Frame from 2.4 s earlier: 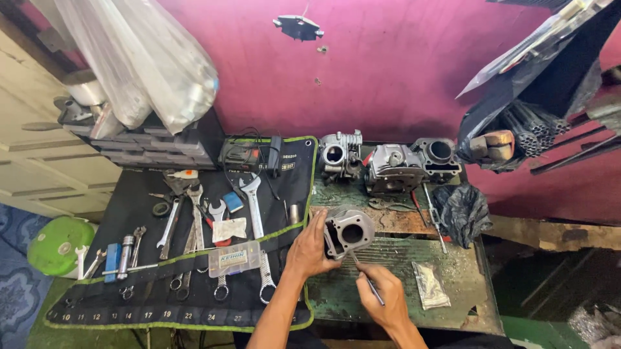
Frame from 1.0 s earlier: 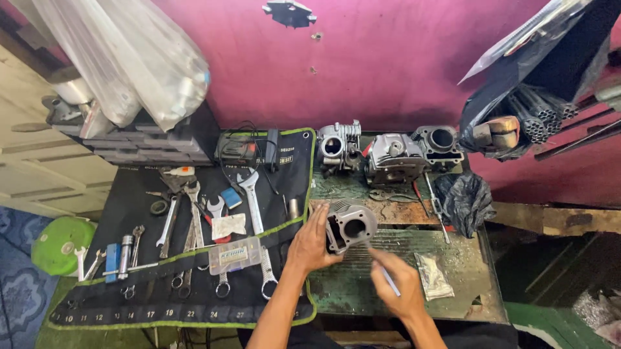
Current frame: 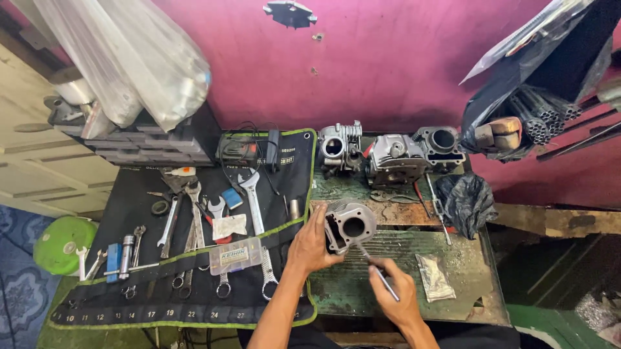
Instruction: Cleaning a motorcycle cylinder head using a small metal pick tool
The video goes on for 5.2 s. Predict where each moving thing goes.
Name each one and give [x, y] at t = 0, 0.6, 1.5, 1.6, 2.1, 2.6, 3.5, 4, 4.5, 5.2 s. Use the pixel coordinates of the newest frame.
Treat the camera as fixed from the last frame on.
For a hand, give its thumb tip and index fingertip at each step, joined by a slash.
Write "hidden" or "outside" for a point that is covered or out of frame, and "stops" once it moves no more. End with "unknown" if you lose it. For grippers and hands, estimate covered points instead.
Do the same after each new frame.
thin metal pick tool: [379, 272] [372, 272] [356, 248] [356, 249] [351, 248] [368, 247] [353, 247] [378, 240] [373, 244] [374, 242]
right hand: [371, 273]/[369, 266] [364, 270]/[363, 264] [349, 247]/[345, 233] [349, 250]/[346, 240] [343, 248]/[338, 236] [361, 245]/[356, 242] [345, 246]/[340, 232] [371, 236]/[366, 233] [365, 243]/[359, 233] [365, 245]/[358, 230]

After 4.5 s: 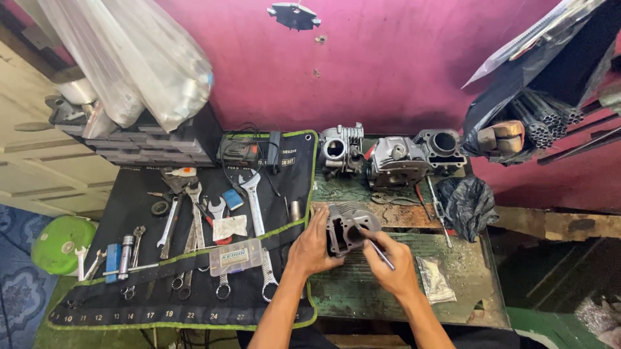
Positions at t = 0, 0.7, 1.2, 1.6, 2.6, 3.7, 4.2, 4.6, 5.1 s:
thin metal pick tool: [375, 246] [375, 244] [385, 243] [398, 238] [382, 249] [390, 244] [395, 238] [402, 232] [365, 253]
right hand: [367, 245]/[361, 235] [367, 247]/[360, 232] [376, 242]/[373, 226] [389, 237]/[385, 224] [374, 246]/[372, 233] [377, 239]/[375, 227] [384, 236]/[377, 227] [396, 229]/[392, 222] [356, 255]/[353, 245]

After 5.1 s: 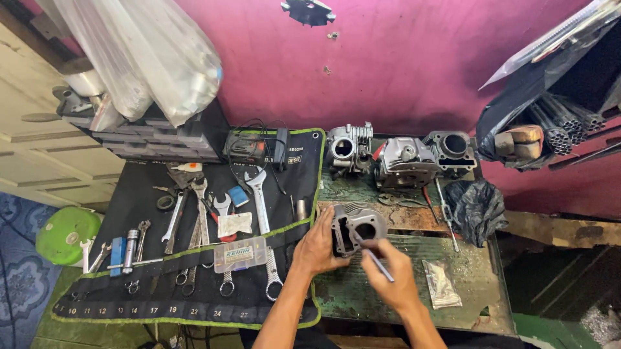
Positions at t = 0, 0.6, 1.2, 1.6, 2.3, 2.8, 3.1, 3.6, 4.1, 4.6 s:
gray finned engine cylinder: [359, 227] [359, 230] [358, 228] [356, 228] [353, 235] [361, 241] [363, 242] [360, 246] [359, 250] [358, 253]
thin metal pick tool: [374, 257] [357, 262] [366, 247] [362, 243] [381, 241] [398, 239] [390, 220] [404, 234] [405, 235] [383, 232]
left hand: [350, 258]/[332, 211] [350, 257]/[330, 210] [352, 257]/[331, 210] [350, 258]/[329, 211] [353, 264]/[330, 217] [346, 249]/[338, 217] [347, 251]/[346, 218] [366, 280]/[337, 221] [362, 288]/[332, 218] [365, 291]/[335, 219]
right hand: [364, 258]/[361, 248] [350, 263]/[354, 266] [358, 246]/[357, 242] [354, 244]/[351, 237] [371, 236]/[368, 233] [388, 235]/[386, 223] [383, 219]/[380, 217] [403, 236]/[400, 238] [400, 233]/[391, 239] [375, 232]/[378, 236]

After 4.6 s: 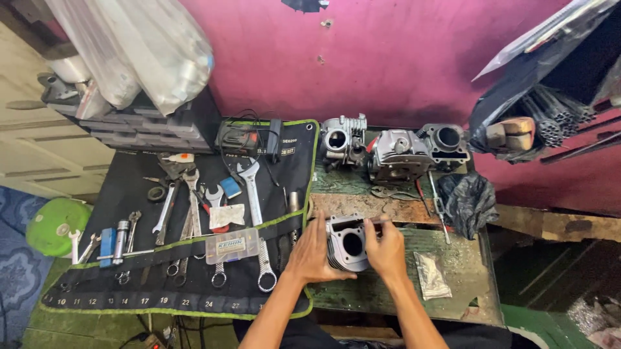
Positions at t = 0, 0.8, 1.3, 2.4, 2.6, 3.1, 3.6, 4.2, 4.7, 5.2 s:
thin metal pick tool: [374, 222] [370, 220] [373, 220] [374, 212] [362, 216] [368, 211] [363, 208] [366, 207] [375, 203] [368, 212]
left hand: [355, 280]/[326, 209] [352, 278]/[341, 227] [353, 277]/[341, 226] [340, 270]/[332, 225] stops
right hand: [366, 222]/[369, 226] [360, 223]/[361, 223] [361, 222]/[360, 223] [367, 212]/[365, 209] [355, 219]/[355, 215] [362, 215]/[365, 214] [359, 209]/[359, 208] [363, 207]/[363, 211] [365, 205]/[362, 202] [359, 214]/[358, 214]

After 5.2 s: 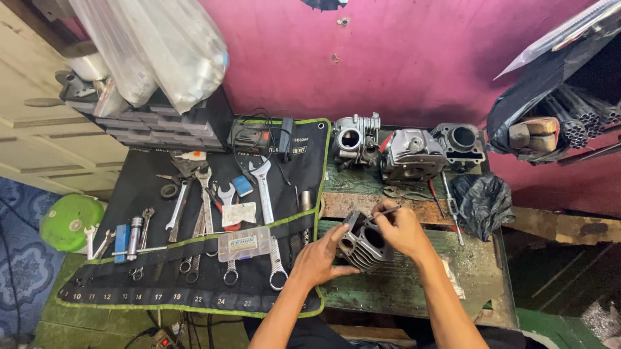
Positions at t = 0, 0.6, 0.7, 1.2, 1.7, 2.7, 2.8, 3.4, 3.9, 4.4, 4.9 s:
thin metal pick tool: [383, 213] [395, 208] [396, 204] [402, 202] [402, 213] [377, 215] [376, 216] [380, 213] [380, 209] stops
right hand: [374, 215]/[374, 215] [390, 203]/[384, 199] [387, 202]/[378, 198] [396, 195]/[387, 204] [400, 204]/[394, 220] [371, 215]/[369, 213] [368, 217]/[364, 216] [373, 213]/[372, 215] [375, 207]/[374, 213] [375, 206]/[373, 206] [378, 205]/[376, 208]

